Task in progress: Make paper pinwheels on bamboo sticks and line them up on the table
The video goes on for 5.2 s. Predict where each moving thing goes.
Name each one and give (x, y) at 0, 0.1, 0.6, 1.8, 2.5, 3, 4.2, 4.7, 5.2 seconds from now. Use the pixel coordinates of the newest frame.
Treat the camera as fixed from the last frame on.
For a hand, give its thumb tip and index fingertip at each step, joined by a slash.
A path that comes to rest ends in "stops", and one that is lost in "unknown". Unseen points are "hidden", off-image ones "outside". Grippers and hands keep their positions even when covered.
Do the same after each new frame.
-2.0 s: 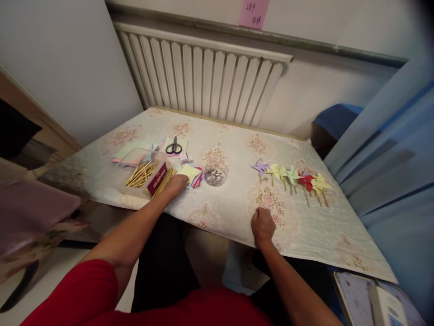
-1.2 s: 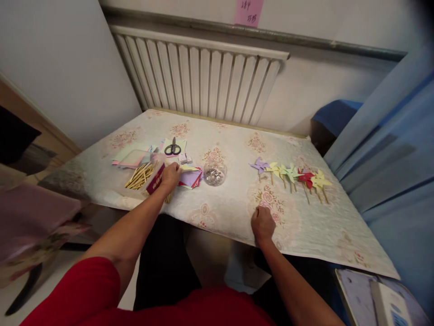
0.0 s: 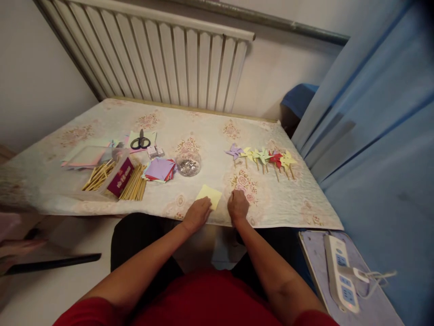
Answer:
left hand: (211, 208)/(212, 205) (210, 213)/(213, 206) (208, 214)/(211, 200) (209, 214)/(211, 200) (209, 213)/(211, 199) (210, 213)/(211, 199) (201, 214)/(203, 200) (203, 204)/(205, 191) (208, 204)/(212, 193)
right hand: (234, 195)/(233, 196) (234, 195)/(233, 196) (235, 195)/(233, 194) (207, 219)/(209, 202) (212, 215)/(214, 198) (212, 213)/(213, 198) (208, 215)/(209, 200) stops

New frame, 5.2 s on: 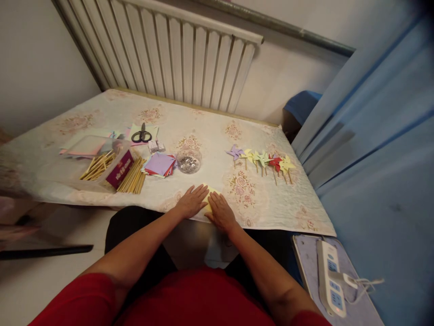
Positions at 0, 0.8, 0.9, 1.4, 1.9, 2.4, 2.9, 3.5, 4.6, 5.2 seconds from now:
pale yellow paper square: (208, 198) (208, 198) (208, 198) (208, 198) (208, 198) (208, 198) (208, 198) (208, 198) (201, 194) (198, 189)
left hand: (206, 202)/(210, 192) (200, 195)/(202, 183) (202, 198)/(205, 186) (205, 201)/(209, 191) (206, 201)/(209, 191) (205, 201)/(209, 192) (199, 203)/(201, 192) (187, 196)/(192, 193) (195, 179)/(197, 180) (198, 179)/(200, 182)
right hand: (205, 214)/(207, 198) (205, 214)/(208, 196) (204, 214)/(209, 196) (205, 212)/(210, 196) (203, 215)/(208, 197) (205, 217)/(207, 201) (212, 224)/(210, 207) (214, 227)/(210, 208) (215, 193)/(218, 187) (211, 191)/(214, 191)

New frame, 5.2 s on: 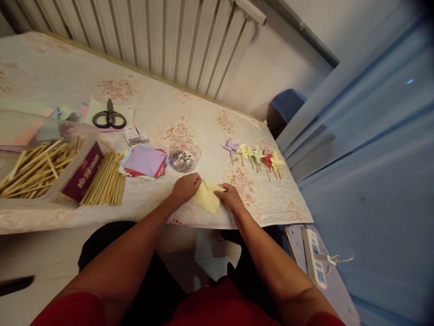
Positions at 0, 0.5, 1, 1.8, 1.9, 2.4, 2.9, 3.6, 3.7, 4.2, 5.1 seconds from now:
pale yellow paper square: (209, 196) (210, 188) (206, 184) (215, 180) (212, 175) (206, 185) (208, 187) (211, 194) (215, 192) stops
left hand: (199, 180)/(200, 183) (207, 183)/(207, 181) (207, 182)/(208, 177) (199, 169)/(206, 179) (196, 167)/(206, 178) (199, 168)/(213, 178) (203, 177)/(211, 180) (208, 180)/(211, 179) (207, 179)/(208, 175) (207, 197)/(209, 193) (212, 193)/(209, 195)
right hand: (215, 193)/(217, 193) (217, 186)/(221, 184) (219, 182)/(218, 177) (216, 184)/(215, 180) (218, 183)/(216, 182) (217, 192)/(213, 181) (227, 184)/(225, 182) (216, 192)/(214, 189) (218, 190)/(216, 187) (219, 189)/(219, 186) (217, 193)/(218, 188)

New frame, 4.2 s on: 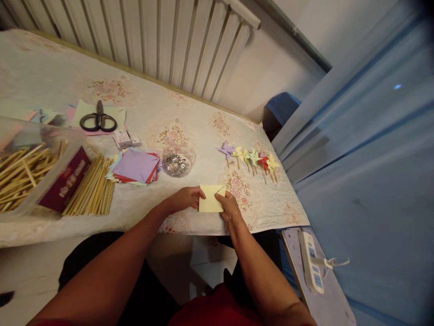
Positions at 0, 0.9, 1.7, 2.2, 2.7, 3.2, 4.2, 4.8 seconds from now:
left hand: (202, 204)/(204, 199) (207, 199)/(204, 201) (206, 198)/(204, 198) (206, 197)/(203, 198) (205, 196)/(204, 198) (208, 193)/(204, 187) (207, 198)/(210, 193) (207, 193)/(209, 190)
right hand: (214, 195)/(214, 191) (212, 199)/(213, 193) (211, 199)/(213, 193) (212, 200)/(213, 194) (212, 199)/(212, 194) (211, 198)/(214, 194) (209, 197)/(212, 191) (221, 199)/(222, 196)

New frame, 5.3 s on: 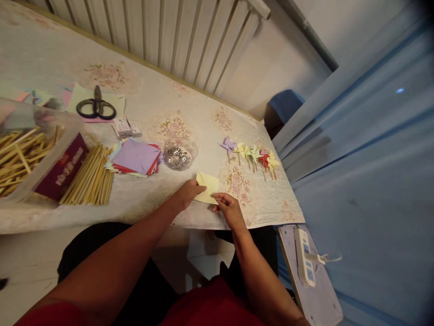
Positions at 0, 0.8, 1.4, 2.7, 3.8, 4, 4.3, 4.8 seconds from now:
left hand: (208, 190)/(211, 185) (210, 192)/(213, 187) (209, 193)/(213, 187) (208, 200)/(215, 197) (210, 187)/(211, 183) stops
right hand: (215, 200)/(212, 196) (212, 193)/(213, 197) (211, 194)/(213, 199) (211, 197)/(210, 196) (210, 185)/(208, 183) (209, 186)/(207, 183) (208, 186)/(207, 182) (218, 187)/(219, 183)

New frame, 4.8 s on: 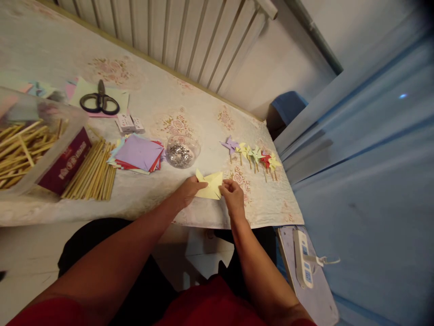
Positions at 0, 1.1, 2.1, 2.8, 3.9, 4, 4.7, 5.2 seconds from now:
pale yellow paper square: (210, 185) (209, 185) (209, 185) (209, 185) (209, 186) (209, 185) (209, 194) (212, 187)
left hand: (210, 185)/(212, 181) (210, 188)/(214, 184) (210, 189)/(213, 184) (210, 189)/(212, 185) (212, 188)/(213, 186) (211, 188)/(212, 186) (208, 196)/(211, 194) (211, 179)/(209, 184)
right hand: (220, 186)/(221, 182) (213, 191)/(212, 194) (213, 190)/(214, 195) (212, 190)/(214, 194) (211, 187)/(213, 192) (212, 187)/(213, 192) (212, 194)/(214, 197) (215, 187)/(215, 189)

